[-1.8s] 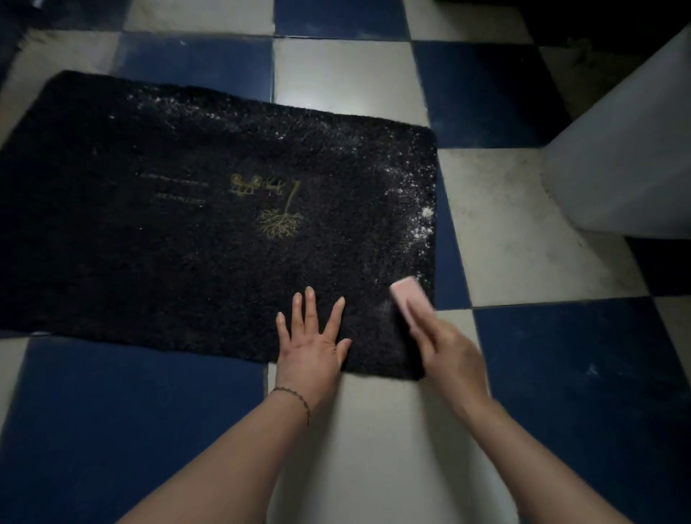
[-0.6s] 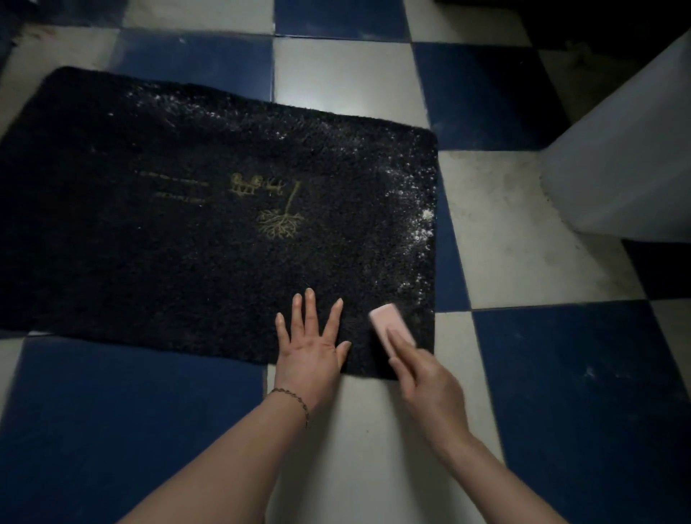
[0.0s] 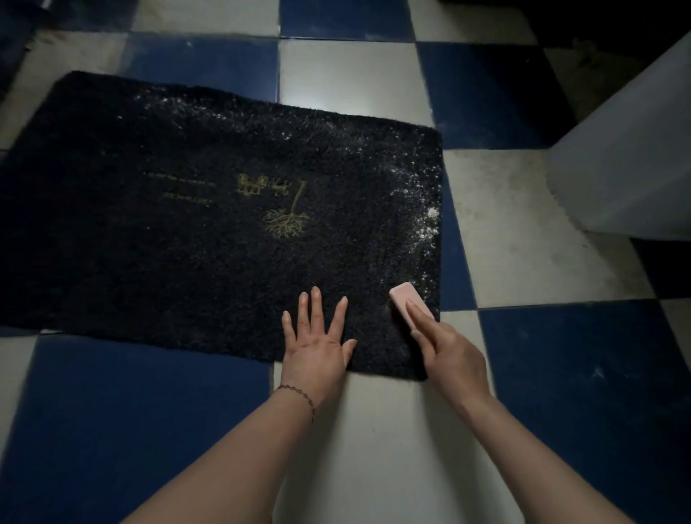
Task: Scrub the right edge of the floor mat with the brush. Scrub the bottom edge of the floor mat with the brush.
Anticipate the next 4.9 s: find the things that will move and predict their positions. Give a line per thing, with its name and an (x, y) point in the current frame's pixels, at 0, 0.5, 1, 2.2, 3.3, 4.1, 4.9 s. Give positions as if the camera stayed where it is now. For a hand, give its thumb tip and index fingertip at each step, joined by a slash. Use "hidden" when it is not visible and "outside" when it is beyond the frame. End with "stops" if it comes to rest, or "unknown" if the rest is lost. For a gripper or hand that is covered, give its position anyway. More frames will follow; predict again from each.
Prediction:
pink scrub brush: (412, 308) (412, 296) (395, 327) (339, 364) (243, 377) (290, 355) (258, 355)
black floor mat with gold embroidery: (216, 207) (216, 207) (216, 207) (309, 179) (283, 174) stops
left hand: (352, 333)/(339, 294) (352, 332)/(340, 293) (353, 333)/(340, 293) (281, 314)/(309, 285) (249, 397)/(243, 308) (271, 404)/(246, 340) (266, 382)/(239, 317)
right hand: (414, 332)/(407, 302) (416, 317)/(408, 287) (397, 354)/(393, 319) (340, 394)/(327, 362) (231, 413)/(228, 375) (296, 390)/(288, 349) (253, 385)/(251, 347)

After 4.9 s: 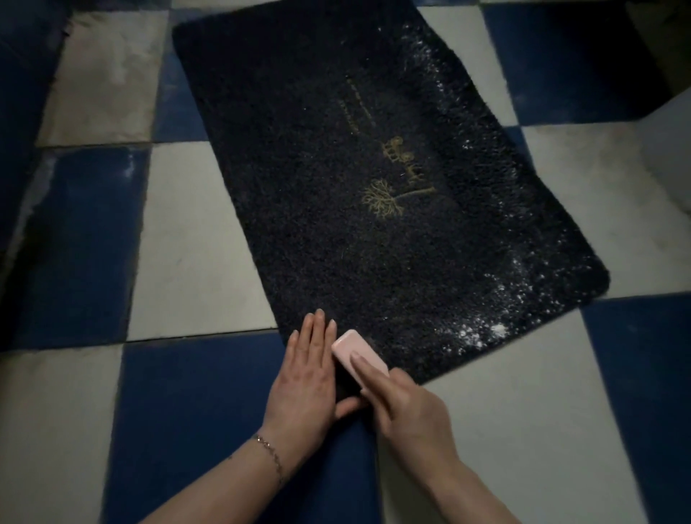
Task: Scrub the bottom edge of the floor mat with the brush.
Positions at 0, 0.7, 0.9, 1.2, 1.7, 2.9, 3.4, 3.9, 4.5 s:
pink scrub brush: (362, 360) (371, 331) (408, 322) (343, 381) (375, 360) (413, 325) (316, 356) (351, 369) (415, 361)
black floor mat with gold embroidery: (364, 165) (364, 165) (364, 165) (364, 165) (364, 165) (364, 165) (339, 177) stops
left hand: (363, 386)/(326, 318) (363, 394)/(318, 326) (365, 395)/(319, 326) (351, 409)/(310, 333) (359, 408)/(303, 318) (350, 394)/(294, 320) (320, 409)/(308, 339) (341, 409)/(298, 339) (343, 405)/(297, 334)
right hand: (360, 392)/(352, 351) (377, 361)/(367, 325) (406, 349)/(407, 312) (339, 421)/(330, 377) (370, 394)/(371, 350) (411, 352)/(408, 315) (309, 391)/(302, 348) (340, 404)/(338, 359) (408, 397)/(407, 357)

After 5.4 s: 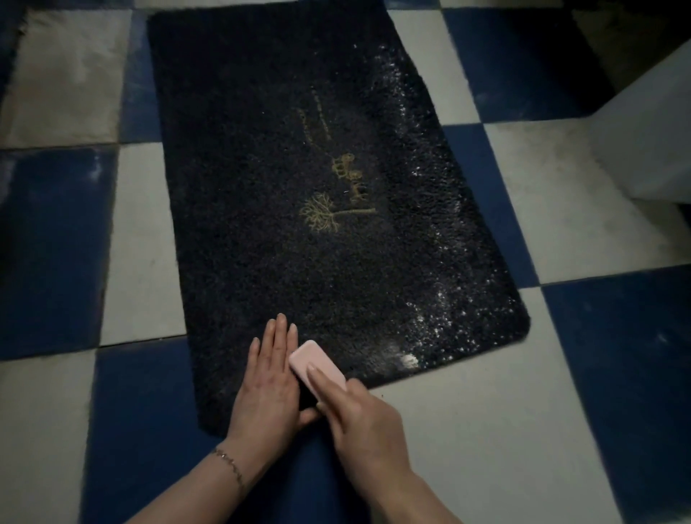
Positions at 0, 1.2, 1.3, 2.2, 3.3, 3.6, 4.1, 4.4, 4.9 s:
pink scrub brush: (320, 371) (365, 359) (332, 369) (404, 331) (420, 338) (339, 364) (393, 366) (333, 376) (375, 359)
black floor mat with gold embroidery: (316, 176) (316, 176) (316, 176) (316, 176) (299, 175) stops
left hand: (324, 403)/(289, 334) (324, 394)/(284, 327) (327, 400)/(300, 326) (334, 389)/(299, 327) (353, 385)/(323, 321) (327, 402)/(312, 320) (345, 385)/(309, 323) (316, 400)/(284, 334) (309, 392)/(273, 334)
right hand: (318, 408)/(310, 368) (364, 397)/(356, 356) (332, 405)/(325, 364) (407, 360)/(399, 323) (410, 371)/(411, 335) (334, 401)/(327, 358) (403, 406)/(387, 359) (332, 417)/(323, 374) (382, 398)/(371, 352)

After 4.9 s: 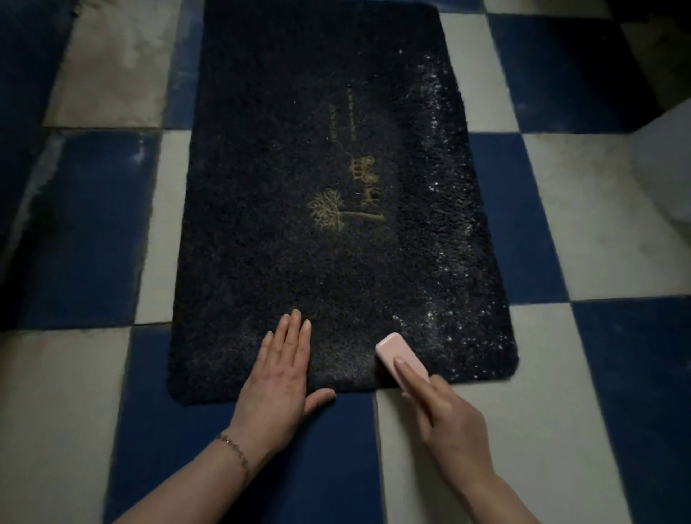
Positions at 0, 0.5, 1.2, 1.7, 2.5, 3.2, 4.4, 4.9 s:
pink scrub brush: (403, 361) (374, 336) (362, 321) (346, 329) (335, 367) (343, 358) (442, 348) (337, 353)
left hand: (333, 387)/(299, 327) (331, 386)/(298, 330) (342, 377)/(310, 317) (338, 378)/(308, 323) (323, 394)/(307, 318) (334, 389)/(309, 318) (333, 388)/(299, 335) (293, 383)/(234, 312)
right hand: (407, 399)/(399, 353) (380, 369)/(369, 332) (363, 349)/(357, 318) (341, 360)/(337, 326) (336, 402)/(328, 361) (345, 392)/(338, 350) (433, 385)/(436, 344) (345, 388)/(332, 350)

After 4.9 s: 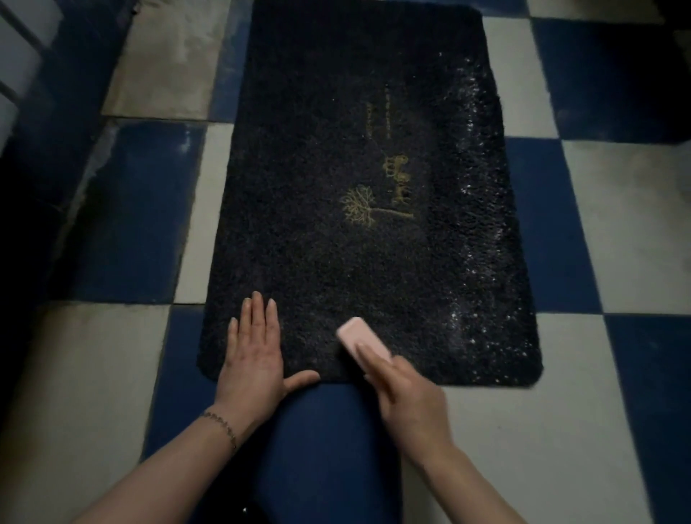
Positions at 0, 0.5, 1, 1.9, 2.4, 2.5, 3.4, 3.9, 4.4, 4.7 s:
pink scrub brush: (364, 345) (302, 351) (418, 353) (396, 334) (345, 353) (390, 329) (388, 365) (390, 345) (451, 354) (410, 337)
left hand: (319, 371)/(266, 299) (315, 374)/(264, 298) (306, 375)/(250, 298) (317, 385)/(299, 306) (333, 371)/(333, 301) (335, 373)/(334, 301) (349, 369)/(352, 301) (377, 361)/(368, 298) (402, 367)/(380, 299) (388, 363)/(367, 298)
right hand: (370, 380)/(359, 342) (305, 387)/(292, 350) (419, 388)/(414, 346) (394, 371)/(390, 332) (346, 387)/(344, 346) (386, 359)/(387, 322) (385, 403)/(384, 360) (385, 375)/(384, 338) (440, 385)/(446, 350) (403, 368)/(406, 330)

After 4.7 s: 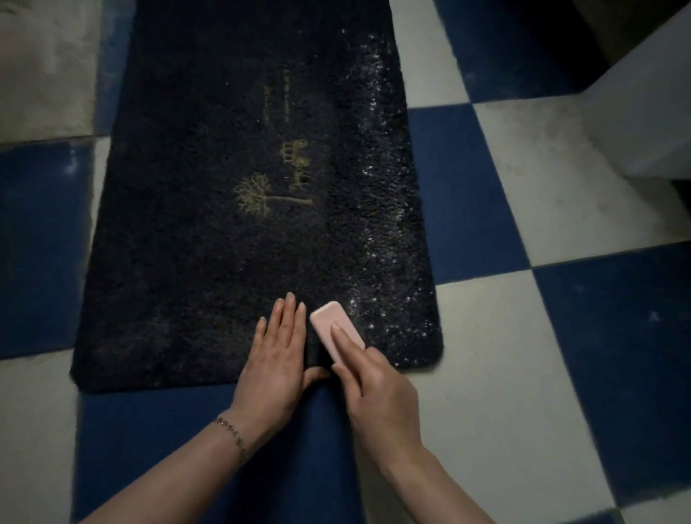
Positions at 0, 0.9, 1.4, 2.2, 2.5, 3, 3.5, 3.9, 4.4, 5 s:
pink scrub brush: (338, 332) (331, 338) (384, 341) (377, 345) (329, 335) (335, 339) (378, 322) (390, 312) (357, 358) (385, 325)
left hand: (327, 361)/(296, 298) (329, 361)/(307, 300) (341, 364)/(307, 302) (340, 360)/(304, 299) (335, 358)/(298, 297) (332, 362)/(296, 311) (332, 362)/(296, 314) (331, 365)/(302, 302) (338, 371)/(309, 318) (343, 377)/(310, 312)
right hand: (335, 365)/(334, 325) (324, 366)/(322, 329) (379, 373)/(379, 336) (381, 377)/(382, 333) (333, 368)/(320, 326) (339, 369)/(318, 337) (388, 352)/(373, 315) (393, 340)/(383, 305) (371, 386)/(347, 356) (398, 355)/(381, 316)

